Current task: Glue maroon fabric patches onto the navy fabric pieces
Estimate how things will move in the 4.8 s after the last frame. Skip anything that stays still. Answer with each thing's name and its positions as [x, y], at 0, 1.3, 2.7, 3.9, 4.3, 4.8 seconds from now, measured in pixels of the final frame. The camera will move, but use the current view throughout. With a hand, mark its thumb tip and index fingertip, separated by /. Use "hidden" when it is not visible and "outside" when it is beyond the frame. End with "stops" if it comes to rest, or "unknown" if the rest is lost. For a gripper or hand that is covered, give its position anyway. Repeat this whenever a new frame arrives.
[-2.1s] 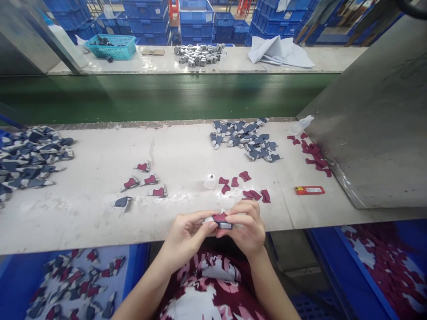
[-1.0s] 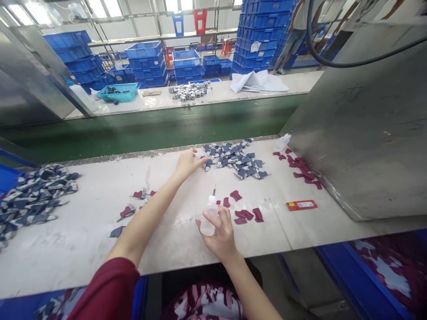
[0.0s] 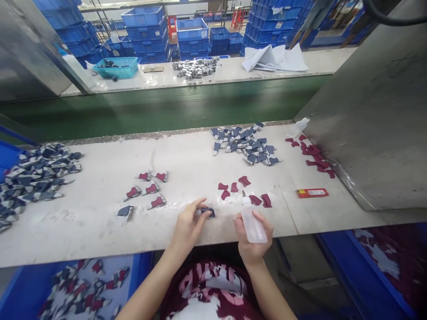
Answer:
translucent glue bottle: [253, 223] [243, 220] [235, 219] [209, 184] [201, 183] [201, 183]
left hand: [207, 211]/[209, 203] [212, 215]/[211, 209] [213, 216]/[204, 207] [214, 222]/[210, 212] [210, 224]/[209, 214] [207, 211]/[201, 206]
right hand: [235, 221]/[249, 214] [236, 214]/[236, 210] [227, 215]/[227, 211] [204, 190]/[215, 176] [213, 188]/[217, 178] [226, 186]/[221, 188]

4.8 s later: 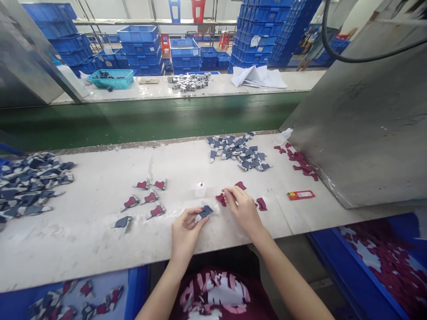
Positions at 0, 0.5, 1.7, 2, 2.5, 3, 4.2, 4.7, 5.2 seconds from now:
translucent glue bottle: [200, 189] [200, 189] [200, 189] [200, 189] [200, 189] [200, 189] [200, 189] [200, 189] [226, 208]
navy fabric piece: [204, 212] [203, 213] [212, 218] [213, 220] [214, 226] [217, 227] [211, 225] [169, 205] [168, 202]
maroon fabric patch: [220, 197] [219, 193] [218, 218] [213, 221] [216, 228] hidden [212, 221] [170, 204] [169, 202]
left hand: [208, 217]/[201, 213] [207, 216]/[200, 213] [216, 222]/[200, 212] [219, 223]/[198, 211] [222, 228]/[200, 219] [224, 230]/[198, 229] [213, 226]/[211, 218] [163, 206]/[167, 200] [214, 160]/[209, 148]
right hand: [225, 192]/[220, 194] [219, 197]/[215, 196] [219, 219]/[217, 210] [219, 222]/[214, 216] [221, 226]/[217, 219] [224, 226]/[217, 220] [212, 225]/[211, 222] [191, 217]/[195, 201] [215, 210]/[219, 200]

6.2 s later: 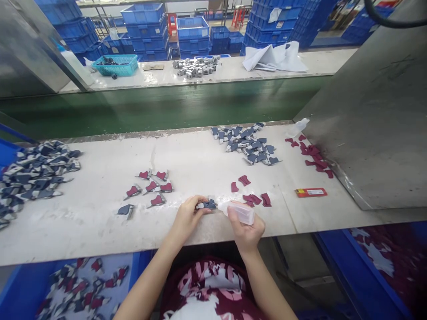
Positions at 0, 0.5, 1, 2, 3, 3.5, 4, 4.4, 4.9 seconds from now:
translucent glue bottle: [240, 212] [240, 210] [242, 211] [235, 210] [243, 213] [231, 189] [212, 186] stops
navy fabric piece: [207, 205] [208, 205] [208, 205] [207, 206] [208, 205] [206, 207] [201, 211] [207, 212] [214, 213]
maroon fabric patch: [237, 215] [237, 215] [237, 215] [237, 215] [237, 215] [237, 215] [237, 215] [242, 232] [229, 216]
left hand: [207, 208]/[208, 204] [207, 208]/[208, 204] [208, 208]/[208, 204] [209, 208]/[208, 205] [209, 209]/[208, 204] [208, 210]/[207, 206] [203, 212]/[200, 209] [208, 216]/[206, 211] [216, 218]/[214, 212]
right hand: [229, 208]/[230, 204] [230, 205]/[230, 203] [232, 205]/[233, 203] [226, 205]/[227, 203] [234, 207]/[234, 207] [225, 195]/[240, 191] [229, 215]/[234, 203] [243, 238]/[240, 232] [231, 219]/[229, 217]

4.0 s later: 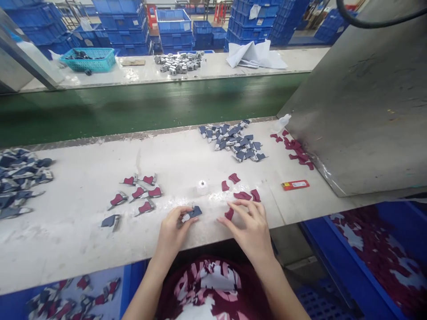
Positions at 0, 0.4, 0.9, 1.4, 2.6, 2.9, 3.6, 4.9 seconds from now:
navy fabric piece: [193, 213] [199, 214] [207, 214] [207, 217] [209, 221] [209, 223] [211, 219] [194, 214]
maroon fabric patch: [229, 213] [235, 230] [221, 216] [211, 216] [210, 224] [211, 222] [213, 217] [197, 219]
left hand: [195, 215]/[192, 212] [201, 219]/[198, 213] [208, 220]/[206, 214] [212, 223]/[209, 215] [218, 228]/[214, 217] [218, 228]/[213, 216] [209, 226]/[211, 212] [197, 218]/[198, 212]
right hand: [221, 215]/[226, 203] [236, 236]/[233, 230] [223, 220]/[222, 218] [214, 219]/[214, 221] [218, 221]/[214, 216] [217, 222]/[213, 216] [213, 222]/[216, 205] [200, 216]/[197, 212]

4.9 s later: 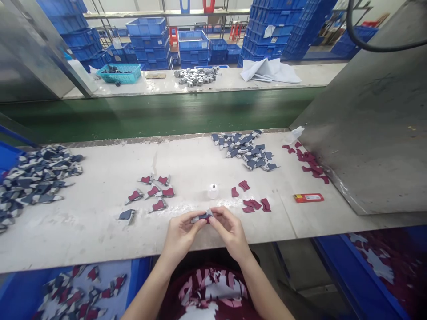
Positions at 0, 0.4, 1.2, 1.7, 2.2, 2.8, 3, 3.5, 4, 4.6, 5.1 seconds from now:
translucent glue bottle: [212, 191] [212, 191] [276, 233] [250, 222] [244, 217] [247, 218] [249, 221] [242, 218] [238, 217] [241, 219] [255, 216]
navy fabric piece: [204, 216] [174, 202] stops
navy fabric piece: hidden hidden [224, 153] [212, 211] stops
maroon fabric patch: [206, 220] [195, 213] [174, 200] stops
left hand: [207, 219]/[207, 214] [170, 202]/[174, 201] [222, 156]/[223, 155] [211, 213]/[213, 209] stops
right hand: [209, 218]/[207, 214] [202, 205]/[201, 195] [257, 223]/[263, 209] [238, 214]/[240, 213] [233, 210]/[234, 211] [238, 211]/[238, 213] [240, 212]/[239, 216] [232, 212]/[232, 212] [228, 212]/[229, 211] [232, 213]/[231, 216] [244, 211]/[248, 209]

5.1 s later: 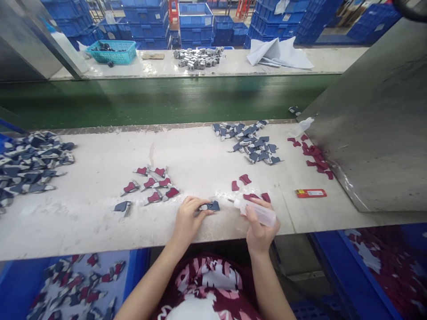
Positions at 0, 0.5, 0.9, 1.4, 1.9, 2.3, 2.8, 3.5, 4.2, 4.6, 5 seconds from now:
translucent glue bottle: [256, 212] [215, 183] stops
navy fabric piece: [211, 206] [209, 209] [208, 207] [212, 205] [213, 209] [214, 209] [218, 215] [219, 220] [220, 217] [221, 213] [251, 191]
maroon fabric patch: [245, 180] [245, 180] [245, 178] [235, 188] [217, 207] [217, 206] [218, 219] [219, 220] [220, 221] [235, 208] [252, 195]
left hand: [211, 208]/[212, 204] [209, 210]/[208, 206] [208, 209]/[207, 206] [215, 211]/[209, 204] [219, 216]/[212, 207] [219, 214]/[213, 208] [222, 224]/[216, 209] [225, 226]/[221, 217] [218, 224]/[219, 216] [214, 223]/[223, 213] [184, 111]/[180, 103]
right hand: [245, 205]/[248, 203] [208, 189]/[216, 174] [240, 178]/[242, 173] [237, 192]/[234, 188] [220, 207]/[221, 206] [221, 211]/[219, 211] [222, 218]/[221, 208] [223, 219]/[222, 213] [222, 218]/[219, 209] [224, 210]/[215, 206] [262, 189]/[254, 181]

